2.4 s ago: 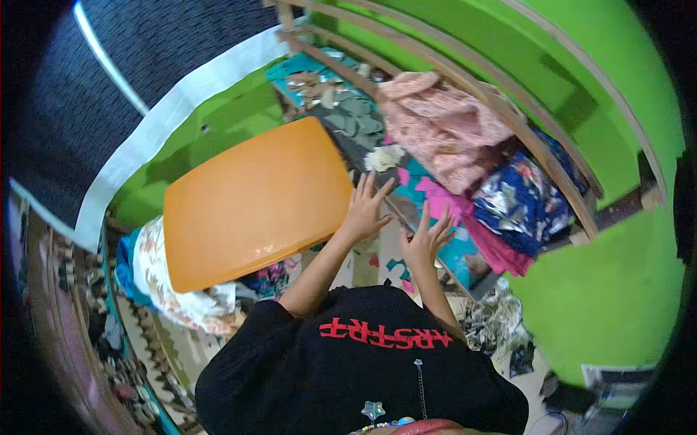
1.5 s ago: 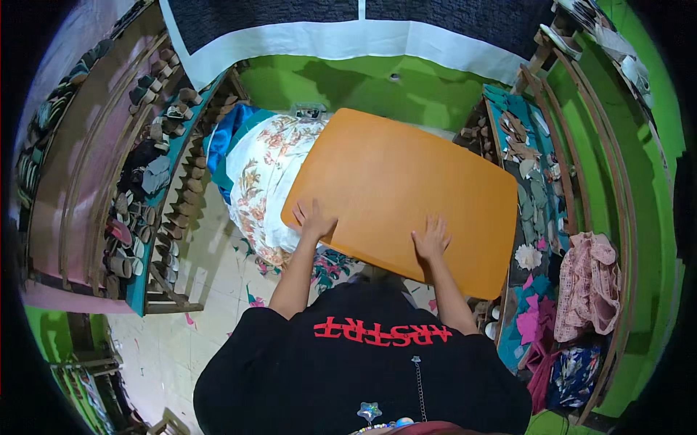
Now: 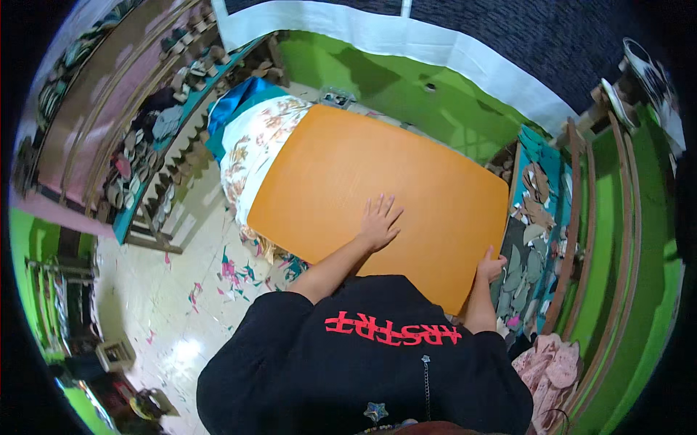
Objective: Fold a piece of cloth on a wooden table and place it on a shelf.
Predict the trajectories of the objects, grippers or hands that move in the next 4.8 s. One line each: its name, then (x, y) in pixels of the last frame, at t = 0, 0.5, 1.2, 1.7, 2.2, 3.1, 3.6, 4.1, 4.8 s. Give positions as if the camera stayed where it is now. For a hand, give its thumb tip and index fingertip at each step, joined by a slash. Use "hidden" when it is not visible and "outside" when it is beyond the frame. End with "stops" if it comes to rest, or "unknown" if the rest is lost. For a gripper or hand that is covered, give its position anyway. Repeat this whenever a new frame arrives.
white floral satin cloth: (256, 147) (256, 147) (256, 147) (266, 150) (271, 146) (265, 140) (262, 110) (276, 107) (411, 179)
left hand: (399, 230)/(402, 208) (345, 221)/(339, 198) (293, 173)/(281, 175) (284, 148)/(283, 144) (256, 106)/(255, 105) (256, 153)/(237, 141) (196, 82)/(203, 77) (312, 72)/(313, 54) (305, 179)/(303, 162)
right hand: (491, 248)/(501, 259) (402, 221)/(412, 206) (333, 183)/(346, 166) (339, 179)/(351, 163) (337, 172)/(350, 158) (240, 78)/(243, 76) (277, 84)/(285, 86) (306, 115)/(315, 92) (431, 241)/(432, 226)

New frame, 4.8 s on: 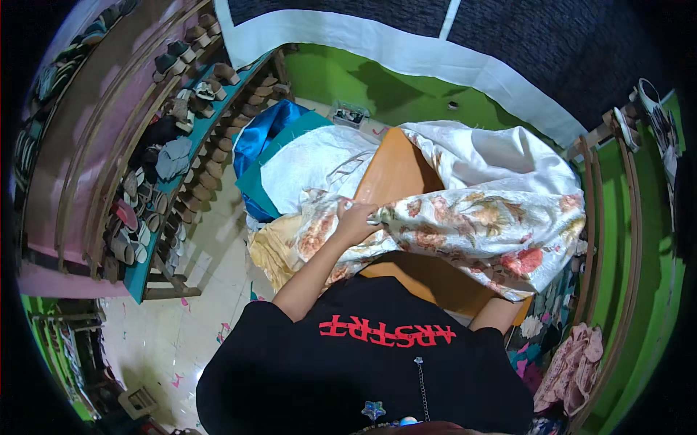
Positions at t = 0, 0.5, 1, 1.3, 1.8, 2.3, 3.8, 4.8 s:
white floral satin cloth: (474, 217) (456, 227) (452, 242) (449, 250) (463, 263) (469, 254) (453, 252) (417, 232)
pale yellow cloth: (274, 250) (314, 228) (333, 221) (311, 228) (337, 343) (372, 306) hidden hidden
left hand: (382, 231)/(374, 211) (439, 258)/(438, 241) (436, 257)/(432, 245) (397, 255)/(389, 244) (426, 281)/(410, 274) (461, 258)/(434, 239) (296, 228)/(279, 225) (289, 198)/(287, 191)
right hand: (490, 268)/(490, 255) (504, 246)/(508, 241) (464, 244)/(496, 230) (468, 247)/(478, 239) (469, 272)/(479, 261) (451, 323)/(461, 307) (546, 283)/(547, 286) (494, 261)/(505, 247)

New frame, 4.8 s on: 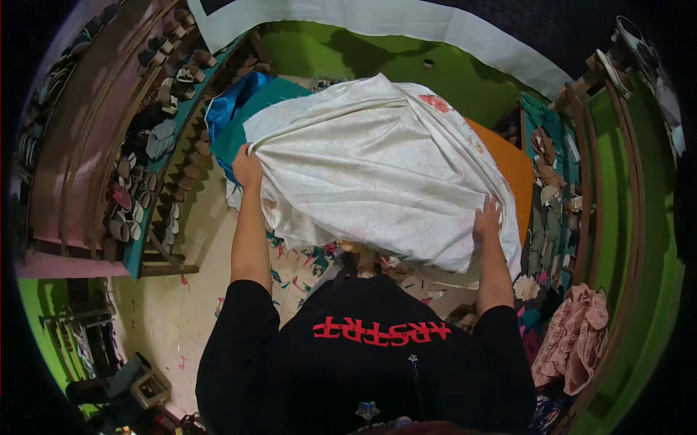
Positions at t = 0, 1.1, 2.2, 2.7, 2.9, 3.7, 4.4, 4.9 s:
white floral satin cloth: (376, 174) (388, 168) (417, 144) (422, 154) (429, 140) (417, 171) (406, 189) (411, 197)
left hand: (252, 153)/(251, 147) (330, 180)/(321, 174) (286, 89)/(281, 88) (320, 84)/(326, 89) (295, 67)/(303, 65) (323, 201)/(301, 186) (312, 221)/(307, 217) (254, 194)/(274, 179)
right hand: (476, 211)/(487, 196) (449, 158)/(454, 158) (538, 132)/(540, 141) (539, 105)/(530, 107) (579, 108)/(569, 106) (467, 251)/(490, 241) (477, 244)/(479, 245) (489, 230)/(499, 223)

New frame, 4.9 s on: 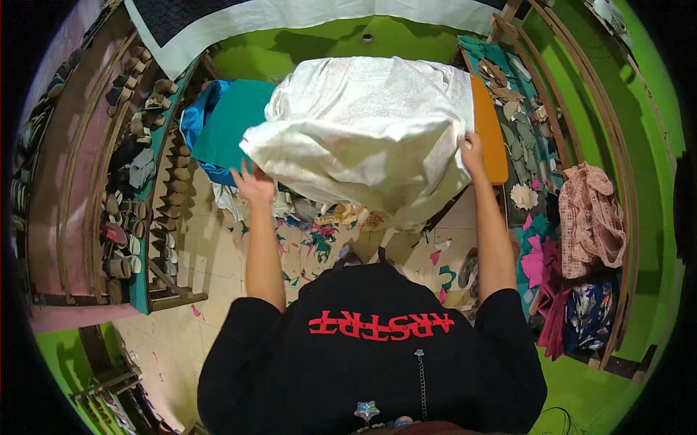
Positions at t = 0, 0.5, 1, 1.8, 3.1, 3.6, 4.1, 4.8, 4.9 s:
white floral satin cloth: (376, 136) (371, 142) (374, 143) (363, 140) (335, 151) (345, 139) (345, 134) (344, 119) (352, 118)
left hand: (235, 170)/(251, 157) (304, 208)/(307, 207) (274, 212)/(262, 200) (374, 220)/(360, 196) (238, 143)/(245, 142) (399, 166)/(394, 150) (307, 170)/(320, 171) (272, 155)/(279, 143) (272, 136)/(279, 126)
right hand: (455, 138)/(462, 130) (438, 189)/(442, 191) (473, 204)/(470, 203) (391, 194)/(389, 196) (428, 173)/(433, 165) (373, 185)/(374, 153) (366, 189)/(365, 186) (391, 162)/(389, 145) (384, 167)/(382, 154)

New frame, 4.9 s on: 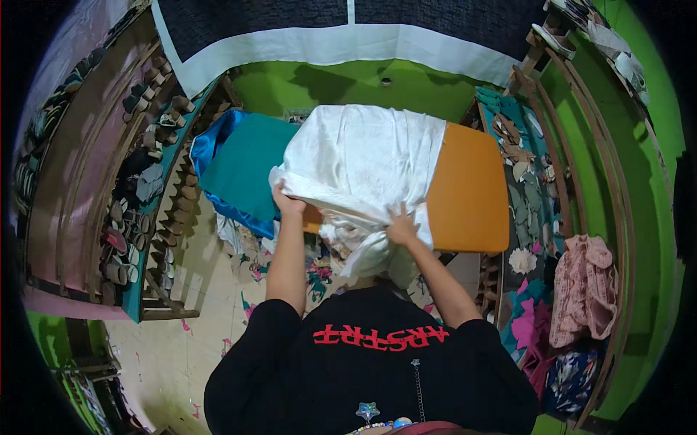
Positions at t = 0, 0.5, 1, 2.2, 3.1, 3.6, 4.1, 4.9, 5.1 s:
white floral satin cloth: (362, 174) (391, 140) (384, 170) (405, 148) (394, 174) (420, 181) (431, 181) (408, 192) (406, 194)
left hand: (281, 182)/(289, 171) (426, 84)/(419, 82) (407, 131)/(405, 137) (458, 98)/(457, 100) (349, 185)/(343, 180) (348, 169)/(355, 169) (415, 209)/(412, 198) (335, 190)/(329, 186) (286, 176)/(285, 180)
right hand: (388, 226)/(388, 212) (395, 207)/(387, 211) (400, 230)/(402, 227) (386, 201)/(405, 185) (428, 193)/(430, 188) (506, 217)/(498, 218) (459, 211)/(482, 202) (493, 208)/(491, 201) (528, 199)/(524, 194)

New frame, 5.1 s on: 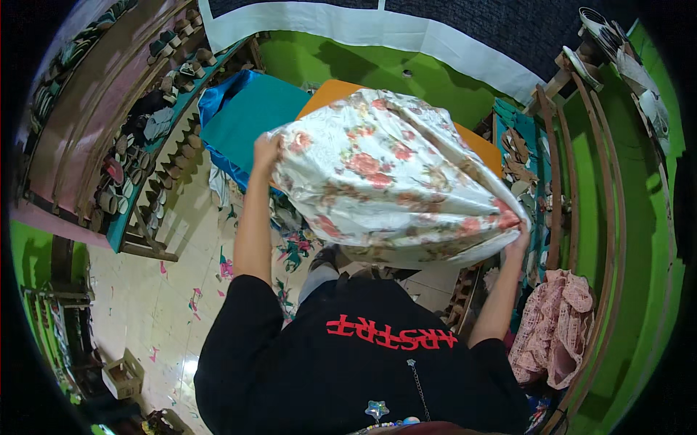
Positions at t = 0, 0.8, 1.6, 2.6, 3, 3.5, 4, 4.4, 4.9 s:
white floral satin cloth: (392, 179) (366, 184) (342, 226) (305, 349) (307, 354) (319, 321) (314, 328) (299, 333) (298, 335)
left hand: (281, 134)/(279, 139) (309, 228)/(307, 231) (254, 276)/(256, 272) (255, 286)/(256, 292) (159, 222)/(169, 229) (216, 273)/(220, 276) (301, 351)/(296, 343) (314, 369)/(312, 352) (308, 347)/(310, 340)
right hand: (520, 221)/(518, 215) (390, 256)/(379, 266) (357, 345)/(365, 336) (415, 366)/(418, 361) (552, 395)/(553, 369) (439, 349)/(450, 339) (324, 341)/(332, 337) (331, 341)/(333, 335) (333, 340)/(325, 334)

